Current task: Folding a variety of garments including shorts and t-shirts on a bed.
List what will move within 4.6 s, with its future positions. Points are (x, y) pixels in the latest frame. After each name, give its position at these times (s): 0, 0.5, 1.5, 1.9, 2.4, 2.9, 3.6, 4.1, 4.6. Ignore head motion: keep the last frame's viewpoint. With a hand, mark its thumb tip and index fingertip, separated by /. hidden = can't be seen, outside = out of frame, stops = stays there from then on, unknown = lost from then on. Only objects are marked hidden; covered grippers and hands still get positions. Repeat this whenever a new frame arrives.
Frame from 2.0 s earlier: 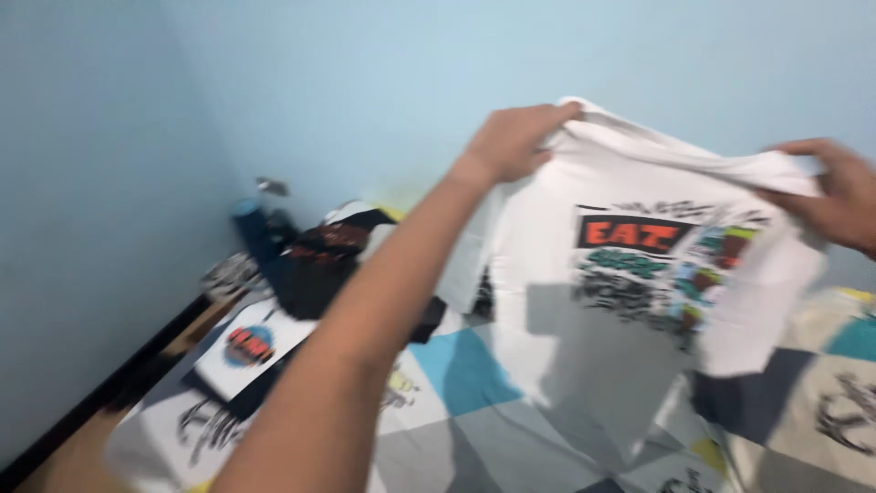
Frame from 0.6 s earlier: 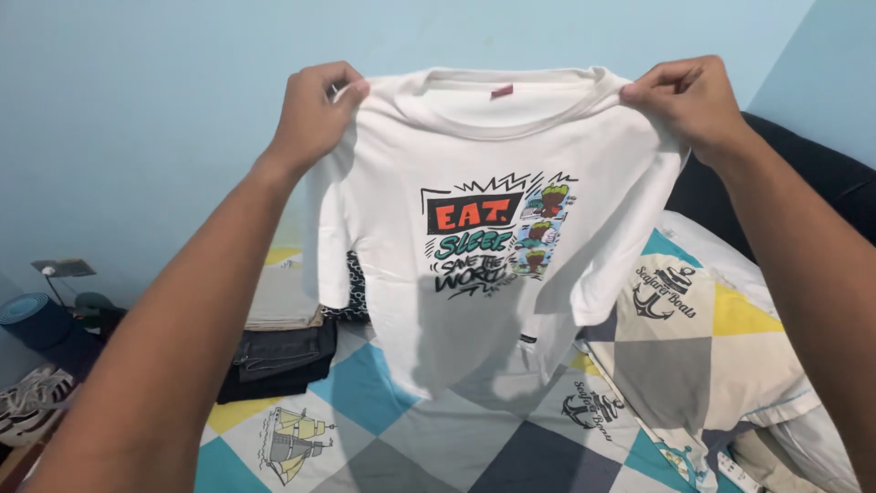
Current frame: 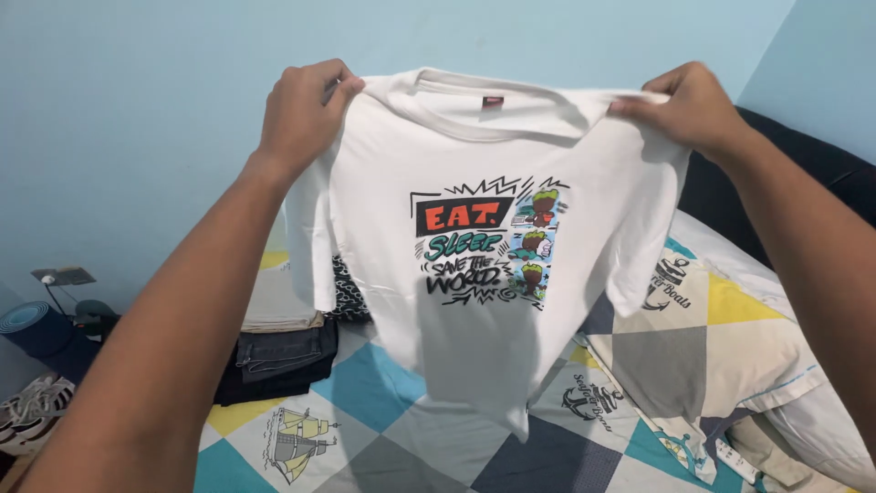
white graphic t-shirt: (482, 240) (489, 248) (489, 247) (593, 305) (717, 295) (537, 333) (463, 364) (472, 367) (472, 367)
left hand: (359, 82)/(348, 92) (364, 104)/(350, 108) (388, 92)/(383, 112) (538, 143)/(530, 155) (600, 138)/(587, 150) (442, 267)/(451, 265) (367, 314)/(378, 306) (409, 354)/(409, 332) (470, 424)/(464, 415)
right hand: (619, 107)/(632, 113) (629, 128)/(646, 128) (647, 179)/(650, 191) (784, 235)/(785, 248) outside (519, 400)/(521, 406) (393, 446)/(391, 435) (449, 429)/(445, 416) (571, 406)/(570, 392)

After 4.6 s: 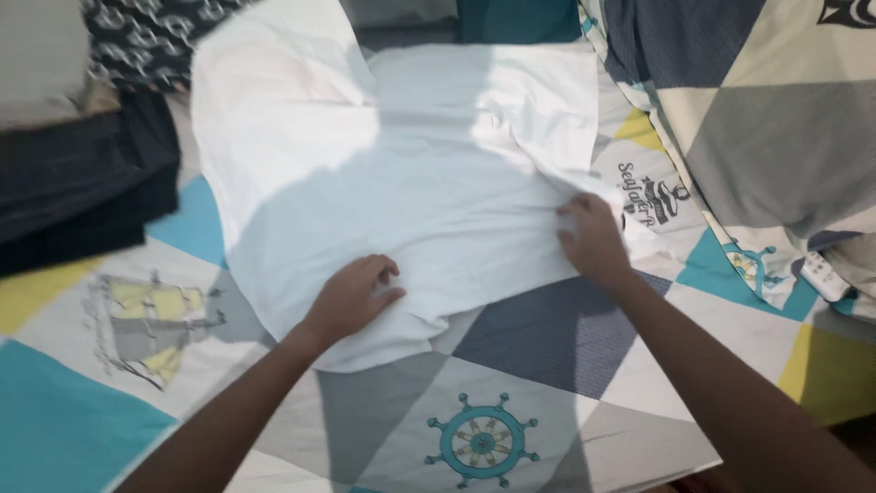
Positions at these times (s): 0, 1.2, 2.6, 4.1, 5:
white graphic t-shirt: (404, 192) (425, 215) (413, 192) (424, 166) (419, 185)
left hand: (400, 290)/(391, 274) (381, 391)/(387, 386) (262, 199)/(262, 194) (255, 285)/(246, 304) (228, 329)/(222, 328)
right hand: (560, 235)/(562, 214) (642, 287)/(632, 254) (656, 168)/(652, 165) (654, 177)/(647, 180) (660, 224)/(658, 221)

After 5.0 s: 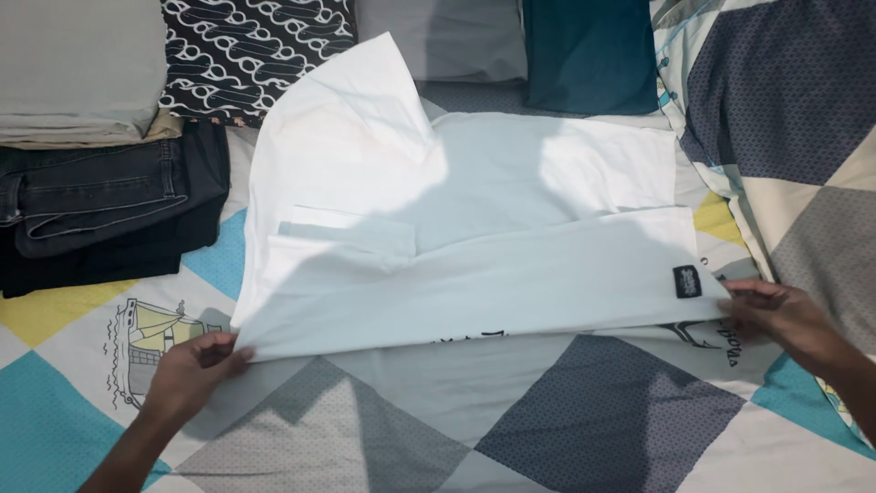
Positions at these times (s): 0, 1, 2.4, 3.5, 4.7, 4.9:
white graphic t-shirt: (465, 233) (465, 228) (453, 228) (484, 231) (465, 222) (468, 226)
left hand: (248, 357)/(242, 354) (327, 242)/(330, 211) (343, 331)/(334, 312) (351, 99)/(343, 53) (283, 28)/(271, 22) (262, 101)/(255, 87)
right hand: (726, 306)/(723, 301) (412, 243)/(414, 215) (419, 304)/(421, 287) (630, 142)/(636, 114) (645, 121)/(654, 115) (667, 141)/(671, 131)

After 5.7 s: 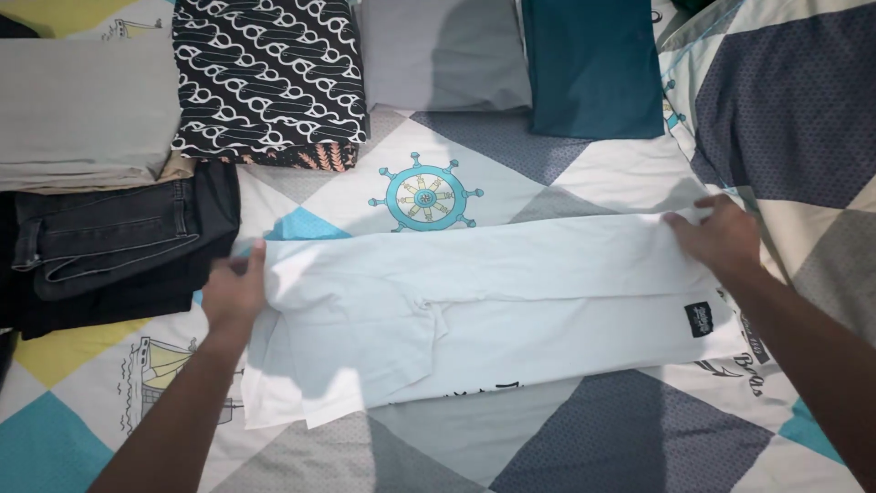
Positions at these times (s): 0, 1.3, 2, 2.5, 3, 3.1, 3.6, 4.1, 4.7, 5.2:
white graphic t-shirt: (486, 304) (480, 308) (471, 302) (466, 296) (473, 284) (475, 286) (462, 303) stops
left hand: (267, 247)/(241, 254) (328, 412)/(336, 374) (313, 419)/(311, 383) (283, 330)/(280, 334) (310, 275)/(276, 241) (304, 280)/(272, 242) (312, 293)/(289, 255) (359, 306)/(324, 257) (361, 308)/(330, 262) (360, 308)/(332, 263)
right hand: (664, 224)/(698, 211) (430, 367)/(404, 354) (415, 394)/(401, 367) (396, 298)/(402, 294) (392, 256)/(406, 214) (390, 273)/(403, 223) (377, 288)/(366, 237) (432, 288)/(433, 242) (594, 269)/(601, 227) (594, 269)/(602, 227)

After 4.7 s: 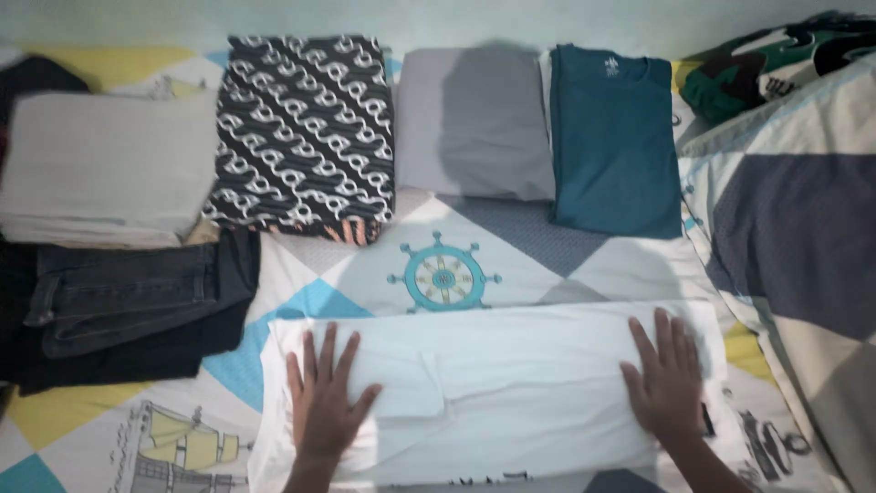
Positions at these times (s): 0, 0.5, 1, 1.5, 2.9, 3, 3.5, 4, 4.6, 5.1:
left hand: (379, 383)/(352, 332) (377, 380)/(353, 332) (377, 379)/(353, 331) (376, 378)/(353, 330) (369, 382)/(346, 334) (368, 383)/(345, 335) (364, 383)/(343, 336) (469, 365)/(466, 318) (354, 370)/(341, 324) (438, 421)/(446, 398)
right hand: (622, 361)/(631, 318) (621, 360)/(631, 318) (620, 358)/(629, 316) (621, 357)/(631, 317) (511, 362)/(512, 315) (545, 359)/(549, 312) (596, 354)/(612, 310) (462, 360)/(467, 313) (600, 382)/(606, 331) (652, 380)/(649, 362)

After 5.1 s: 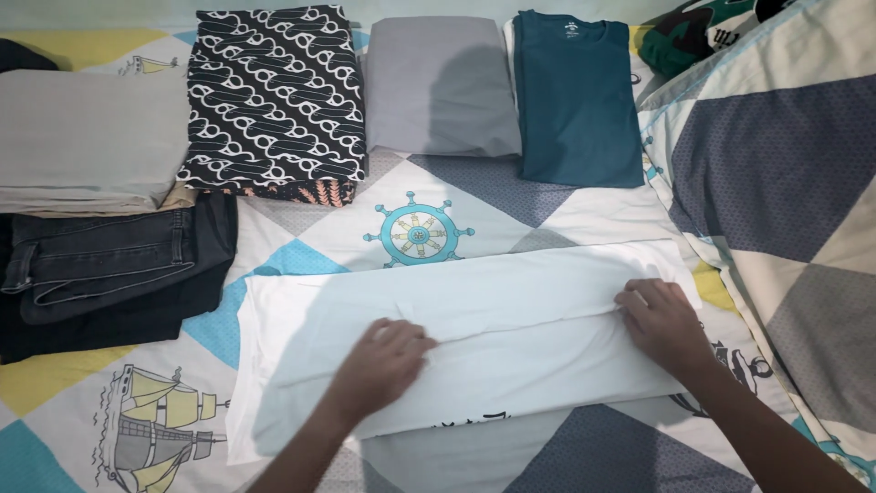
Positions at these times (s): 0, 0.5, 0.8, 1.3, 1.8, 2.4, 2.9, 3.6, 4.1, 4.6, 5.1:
white graphic t-shirt: (472, 342) (472, 342) (472, 342) (472, 342) (472, 342) (457, 331) (466, 333) (462, 335) (352, 333) (336, 336) (375, 355)
left hand: (426, 364)/(433, 342) (582, 326)/(590, 299) (590, 314)/(597, 300) (589, 309)/(589, 271) (557, 297)/(546, 247) (569, 288)/(555, 243) (675, 248)/(663, 230) (548, 189)/(555, 193) (321, 238)/(318, 214) (244, 277)/(235, 241) (345, 350)/(308, 306)
right hand: (625, 315)/(621, 299) (662, 304)/(653, 291) (673, 306)/(666, 298) (593, 283)/(589, 248) (627, 270)/(636, 231) (665, 289)/(691, 299) (661, 299)/(656, 306) (553, 250)/(536, 251) (322, 289)/(328, 288) (266, 328)/(268, 323) (428, 312)/(432, 270)

